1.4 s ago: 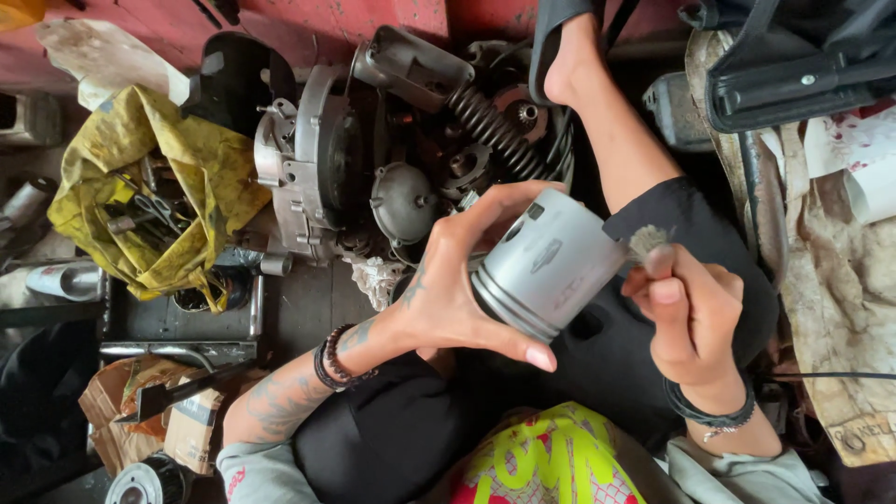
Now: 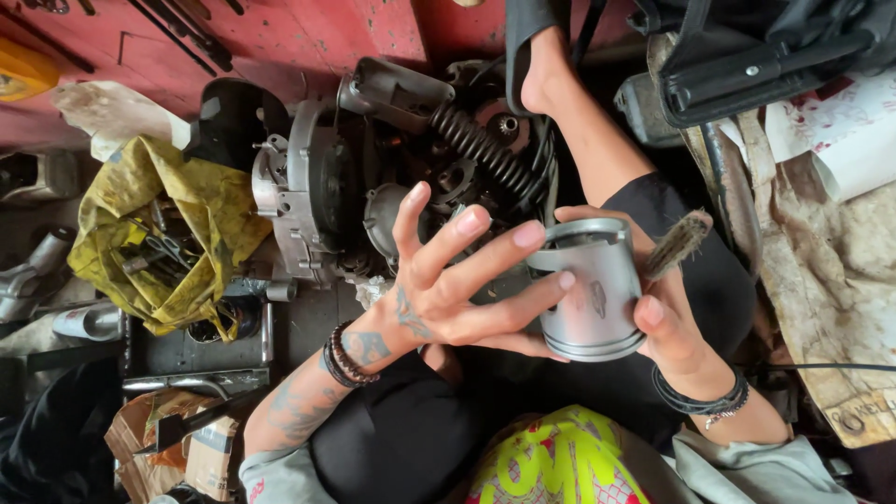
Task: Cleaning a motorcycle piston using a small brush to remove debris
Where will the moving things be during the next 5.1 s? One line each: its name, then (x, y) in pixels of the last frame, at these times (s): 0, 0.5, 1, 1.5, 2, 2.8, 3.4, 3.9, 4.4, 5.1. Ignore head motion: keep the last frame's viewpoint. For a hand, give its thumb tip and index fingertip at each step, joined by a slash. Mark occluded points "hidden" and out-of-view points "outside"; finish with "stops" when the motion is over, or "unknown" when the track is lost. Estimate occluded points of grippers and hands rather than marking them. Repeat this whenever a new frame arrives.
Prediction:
silver metal piston: (591, 290) (585, 297) (592, 293) (592, 288) (595, 281) (589, 290) (594, 286) (629, 265) (617, 273) (633, 283)
small red-handled brush: (664, 263) (653, 266) (660, 260) (666, 256) (664, 252) (660, 261) (669, 267) (696, 312) (692, 319) (724, 335)
left hand: (574, 357)/(568, 278) (579, 379)/(562, 269) (581, 377)/(566, 290) (584, 363)/(570, 258) (581, 364)/(582, 279) (578, 367)/(577, 247) (575, 349)/(592, 280) (605, 376)/(617, 263) (578, 278)/(622, 275) (614, 349)/(618, 345)
right hand: (645, 310)/(567, 215) (642, 306)/(555, 232) (652, 310)/(557, 226) (655, 301)/(571, 219) (654, 292)/(570, 217) (648, 305)/(565, 222) (660, 301)/(577, 215) (642, 328)/(660, 204) (636, 341)/(645, 213) (658, 366)/(646, 224)

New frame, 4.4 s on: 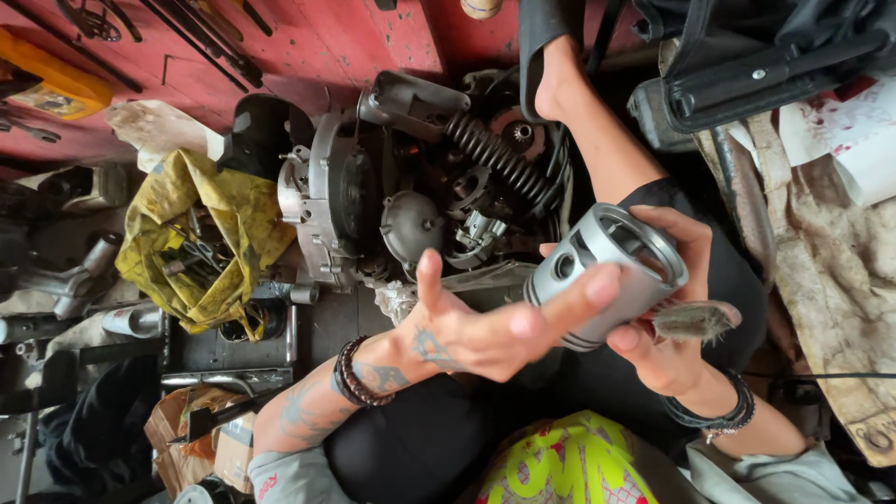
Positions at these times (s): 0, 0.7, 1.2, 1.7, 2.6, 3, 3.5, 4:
silver metal piston: (605, 276) (619, 286) (588, 310) (584, 311) (483, 269) (491, 269) (491, 273) (481, 281)
small red-handled brush: (678, 322) (707, 338) (676, 347) (671, 333) (558, 298) (609, 236) (564, 279) (565, 286)
left hand: (570, 281)/(608, 278) (600, 350)/(600, 346) (535, 297)/(596, 320) (541, 327)/(588, 292) (518, 323)/(461, 199) (501, 286)/(480, 207) (526, 342)/(473, 207) (514, 351)/(468, 217)
right hand: (619, 342)/(635, 217) (638, 366)/(635, 228) (600, 382)/(598, 255) (610, 361)/(591, 243) (580, 300)/(565, 295) (617, 241)/(627, 230) (580, 289)/(579, 270) (604, 285)/(590, 296)

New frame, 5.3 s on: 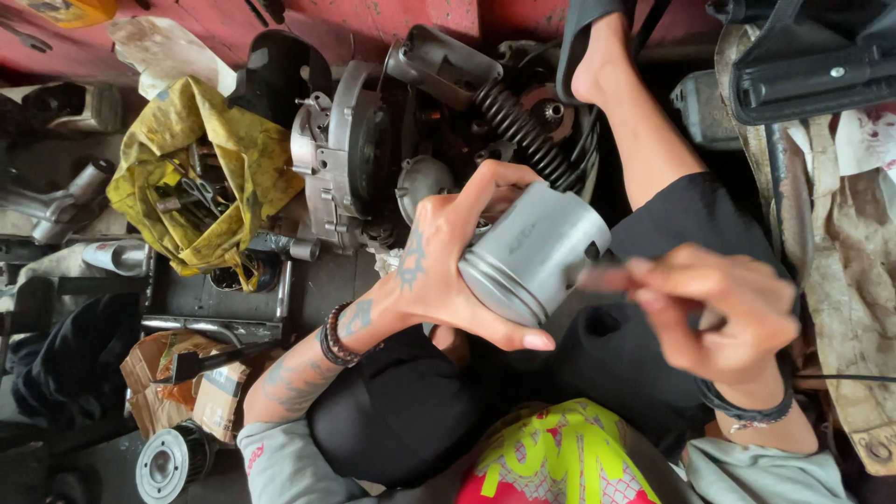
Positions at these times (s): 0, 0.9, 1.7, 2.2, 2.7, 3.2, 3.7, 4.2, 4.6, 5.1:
silver metal piston: (535, 255) (528, 246) (542, 237) (650, 244) (667, 230) (666, 252) (625, 282) (634, 276) (644, 266) (631, 251)
small red-handled brush: (619, 279) (636, 258) (696, 273) (732, 256) (739, 253) (764, 260) (706, 381) (746, 339) (732, 366) (705, 352)
left hand: (545, 343)/(534, 187) (538, 338)/(522, 166) (568, 342)/(498, 182) (633, 351)/(587, 220) (636, 292)/(677, 292) (611, 340)/(594, 167) (572, 313)/(613, 271) (573, 303)/(593, 292) (590, 322)/(618, 307) (556, 259)/(603, 286)
right hand: (647, 271)/(634, 275) (660, 259)/(663, 248) (662, 309)/(656, 297) (656, 322)/(668, 210) (657, 303)/(690, 297) (675, 336)/(721, 217) (637, 295)/(667, 284) (618, 343)/(672, 214) (613, 307)/(726, 245) (668, 293)/(722, 248)

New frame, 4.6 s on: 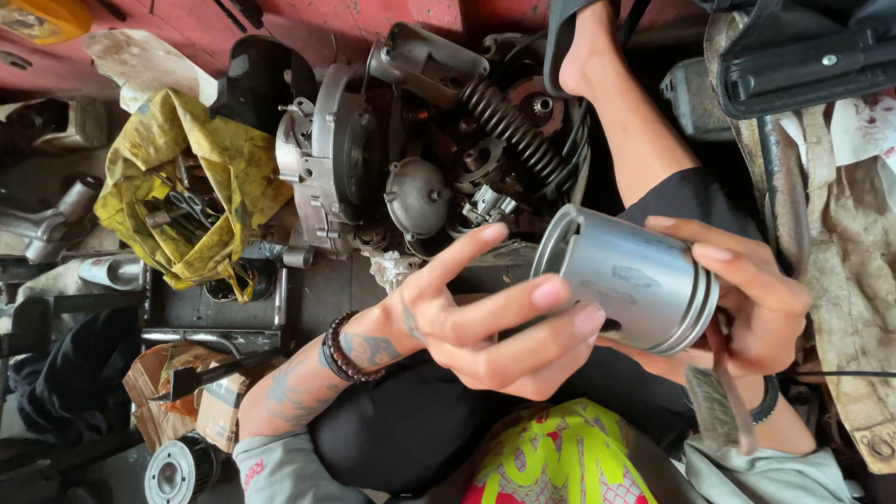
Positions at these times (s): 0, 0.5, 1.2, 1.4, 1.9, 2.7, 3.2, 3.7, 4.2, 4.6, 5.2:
silver metal piston: (626, 280) (612, 265) (602, 267) (590, 292) (590, 335) (623, 340) (628, 321) (621, 331) (611, 335) (634, 335) (627, 336)
small red-handled brush: (721, 381) (692, 368) (706, 346) (720, 342) (711, 336) (756, 328) (756, 344) (731, 314) (701, 286) (725, 264) (711, 262)
left hand: (570, 344)/(597, 328) (534, 276)/(583, 303) (543, 309)/(578, 303) (536, 340)/(564, 332) (561, 419)/(615, 372) (572, 440)/(600, 361) (575, 358)/(601, 356) (585, 367)/(625, 346) (580, 428)/(609, 369) (580, 422)/(621, 357) (598, 414)/(621, 359)
right hand: (599, 319)/(711, 255) (653, 306)/(708, 258) (587, 325)/(675, 218) (598, 357)/(637, 226) (620, 403)/(596, 263) (668, 406)/(634, 261) (668, 376)/(646, 240) (693, 359)/(638, 237) (682, 314)/(610, 237) (718, 297)/(627, 240) (700, 296)/(613, 238)

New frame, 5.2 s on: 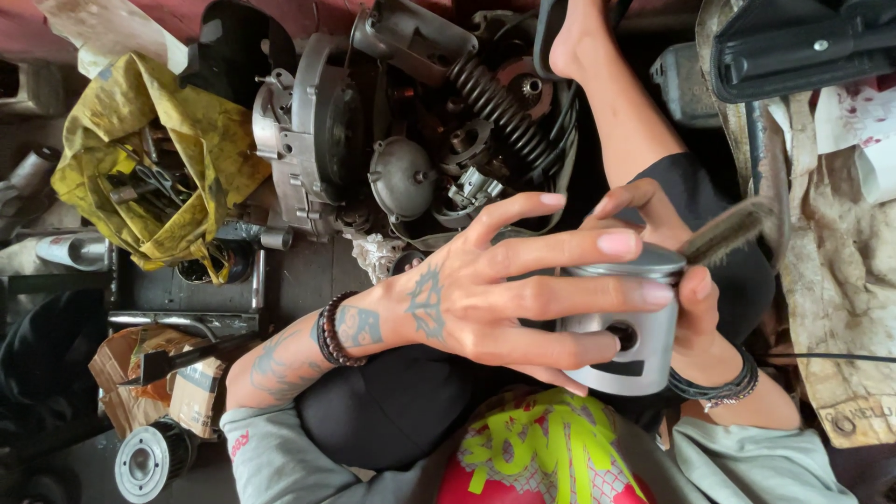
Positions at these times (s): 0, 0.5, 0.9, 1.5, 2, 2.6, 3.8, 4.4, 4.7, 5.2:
silver metal piston: (620, 318) (611, 322) (602, 325) (621, 270) (540, 248) (474, 161) (536, 206) (540, 197) (544, 198) (528, 186)
small red-handled brush: (707, 244) (664, 212) (645, 220) (775, 286) (708, 205) (583, 243) (619, 248) (618, 251) (625, 252) (621, 191)
left hand: (590, 396)/(613, 342) (594, 427)/(607, 339) (601, 432)/(606, 321) (584, 395)/(606, 148) (496, 199)/(571, 150) (385, 121)/(504, 109) (496, 228)/(520, 121) (515, 238)/(512, 128) (524, 243)/(514, 132) (515, 236)/(489, 133)
right hand: (697, 278)/(607, 219) (650, 244)/(582, 225) (640, 250)/(579, 236) (704, 318)/(665, 205) (721, 247)/(740, 159) (590, 253)/(599, 235) (601, 249)/(596, 248) (594, 260)/(599, 259) (597, 249)/(600, 256) (645, 207)/(638, 190)

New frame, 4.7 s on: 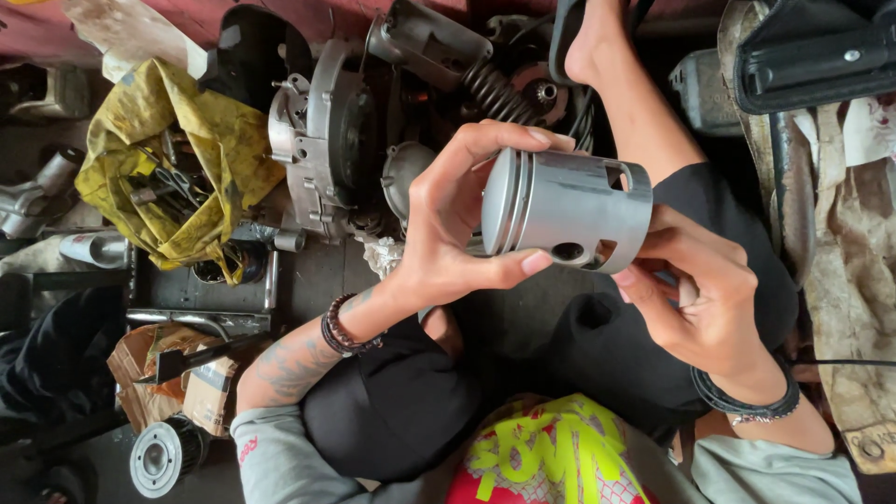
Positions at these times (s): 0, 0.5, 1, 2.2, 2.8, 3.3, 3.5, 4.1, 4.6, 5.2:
silver metal piston: (567, 210) (551, 198) (555, 184) (492, 171) (537, 261) (529, 243) (521, 248) (478, 250) (522, 126) (542, 206)
small red-handled brush: (647, 263) (644, 202) (633, 218) (585, 236) (625, 290) (604, 270) (600, 281) (594, 289) (677, 226) (635, 237)
left hand: (546, 255)/(537, 143) (537, 248)/(513, 144) (559, 227)/(526, 135) (461, 162)/(465, 131) (456, 203)/(560, 198) (463, 159)/(558, 200) (460, 167)/(557, 203) (410, 168)/(522, 194) (435, 134)/(553, 166) (484, 192)/(581, 128)
right hand: (618, 260)/(620, 267) (669, 218)/(662, 201) (644, 207)/(619, 221) (626, 247)/(620, 232) (623, 299)/(620, 282) (616, 275)/(605, 281) (605, 279)/(599, 298) (600, 278)/(581, 311) (673, 243)/(694, 226) (647, 262)/(636, 256)

